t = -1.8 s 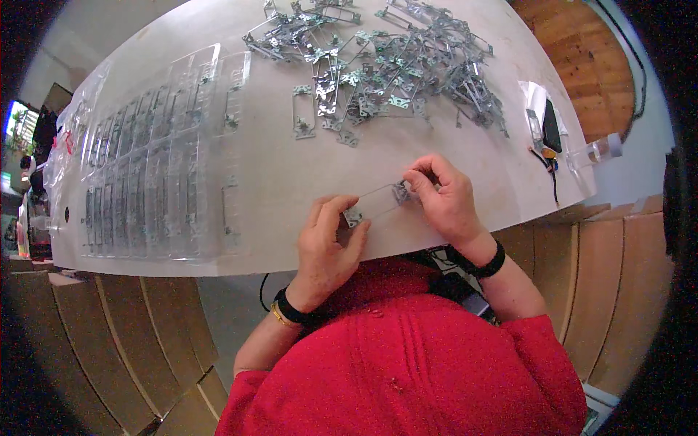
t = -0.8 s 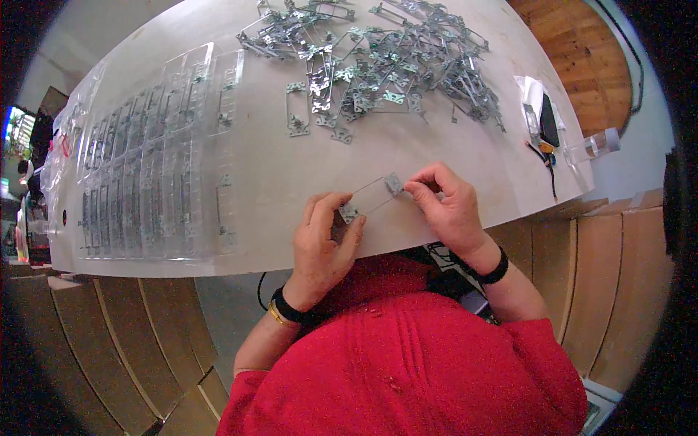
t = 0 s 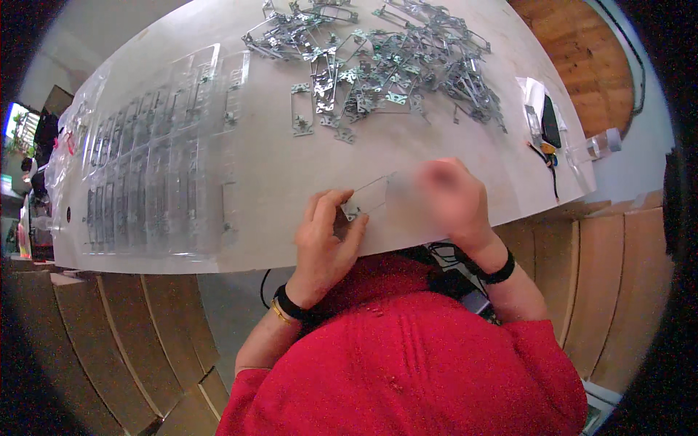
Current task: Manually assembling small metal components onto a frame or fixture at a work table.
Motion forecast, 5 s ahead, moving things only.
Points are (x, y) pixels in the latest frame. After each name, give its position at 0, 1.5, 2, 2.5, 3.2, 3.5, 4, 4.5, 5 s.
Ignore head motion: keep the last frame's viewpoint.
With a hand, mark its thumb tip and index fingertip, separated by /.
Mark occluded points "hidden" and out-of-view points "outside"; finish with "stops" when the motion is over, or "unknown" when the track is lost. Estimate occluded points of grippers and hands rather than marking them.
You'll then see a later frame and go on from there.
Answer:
rectangular metal frame bracket: (371, 197) (324, 162) (335, 176) stops
small metal screw: hidden (452, 151) (427, 115) (427, 115) (425, 134) (424, 148) (423, 175) (421, 204) (428, 209)
left hand: (360, 218)/(349, 193) (322, 200)/(295, 164) (321, 240)/(308, 211) (337, 250)/(330, 221) (352, 244)/(350, 227) (364, 239)/(367, 222) (391, 213)/(397, 187) (399, 218)/(401, 214) (403, 223)/(408, 220)
right hand: (423, 178)/(427, 172) (458, 158)/(458, 147) (467, 229)/(475, 185) (452, 178)/(452, 146) (439, 138)/(434, 134) (428, 151)/(428, 145) (409, 203)/(409, 196) (441, 194)/(441, 189) (535, 123)/(538, 126)

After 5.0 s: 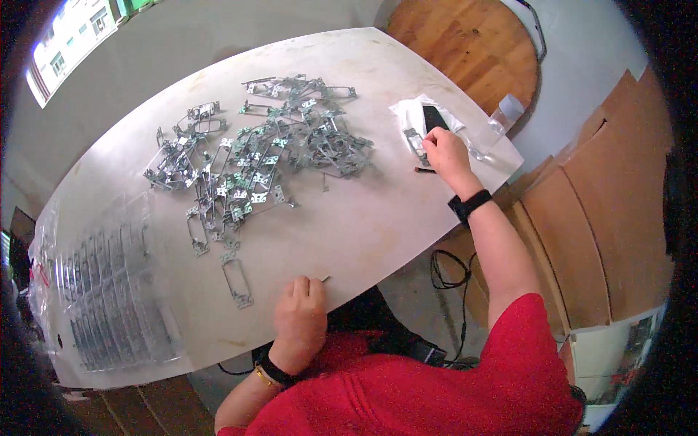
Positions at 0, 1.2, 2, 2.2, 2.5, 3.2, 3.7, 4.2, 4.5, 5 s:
small metal screw: (325, 280) (338, 294) (317, 297) (311, 297) (302, 298) (287, 302) (291, 309) (294, 317) hidden hidden
small silver nail clipper: hidden hidden hidden (357, 284) (349, 292) (311, 314) (322, 334) (307, 310) (307, 314) (309, 319)
left hand: (313, 298)/(315, 294) (333, 313)/(331, 290) (328, 323)/(330, 298) (327, 326)/(330, 302) (309, 306)/(308, 298) (295, 308)/(303, 301) (309, 323)/(320, 318) (284, 308)/(301, 305) (289, 309)/(304, 307) (288, 313)/(304, 312)
right hand: (424, 142)/(429, 143) (370, 258)/(363, 240) (361, 289)/(355, 274) (359, 283)/(351, 274) (350, 297)/(344, 281) (326, 313)/(324, 301) (317, 318)/(308, 312) (323, 303)/(322, 297) (314, 316)/(312, 306) (316, 322)/(302, 310)

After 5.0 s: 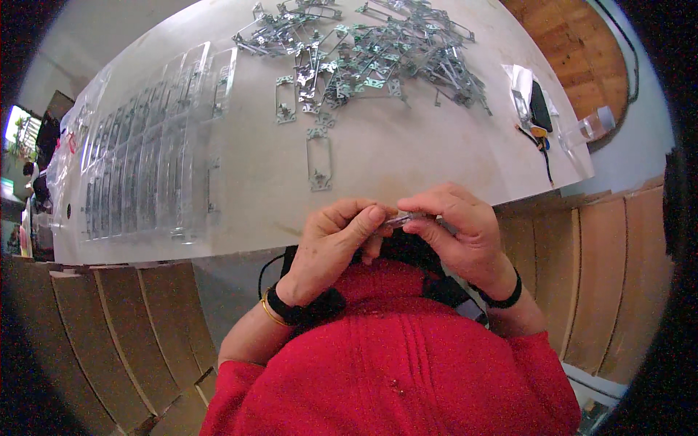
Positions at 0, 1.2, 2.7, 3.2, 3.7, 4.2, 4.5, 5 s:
left hand: (377, 208)/(390, 214) (380, 213)/(388, 217) (370, 217)/(375, 203) (372, 218)/(376, 208) (360, 221)/(362, 212) (189, 253)/(187, 240) (183, 275)/(176, 261) (277, 264)/(262, 256)
right hand: (410, 226)/(405, 205) (413, 231)/(400, 212) (532, 116)/(533, 116) (536, 126)/(537, 122) (505, 149)/(502, 143) (468, 183)/(463, 178) (464, 183)/(461, 184) (452, 189)/(449, 187)

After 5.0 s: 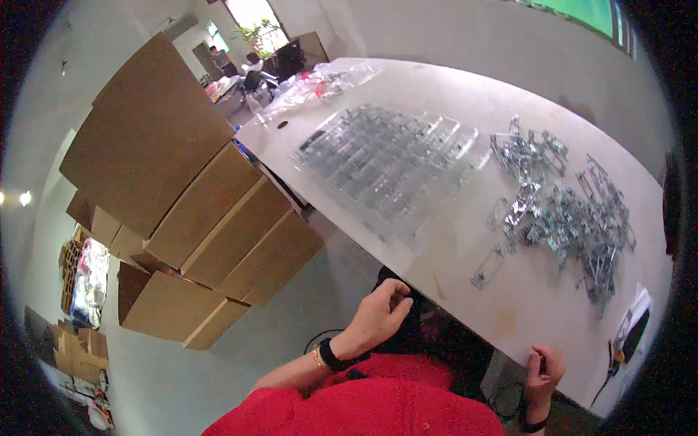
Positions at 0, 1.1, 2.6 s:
left hand: (409, 299)/(405, 287) (425, 298)/(418, 291) (429, 297)/(423, 290)
right hand: (538, 352)/(537, 350) (554, 351)/(556, 345) (566, 343)/(564, 344)

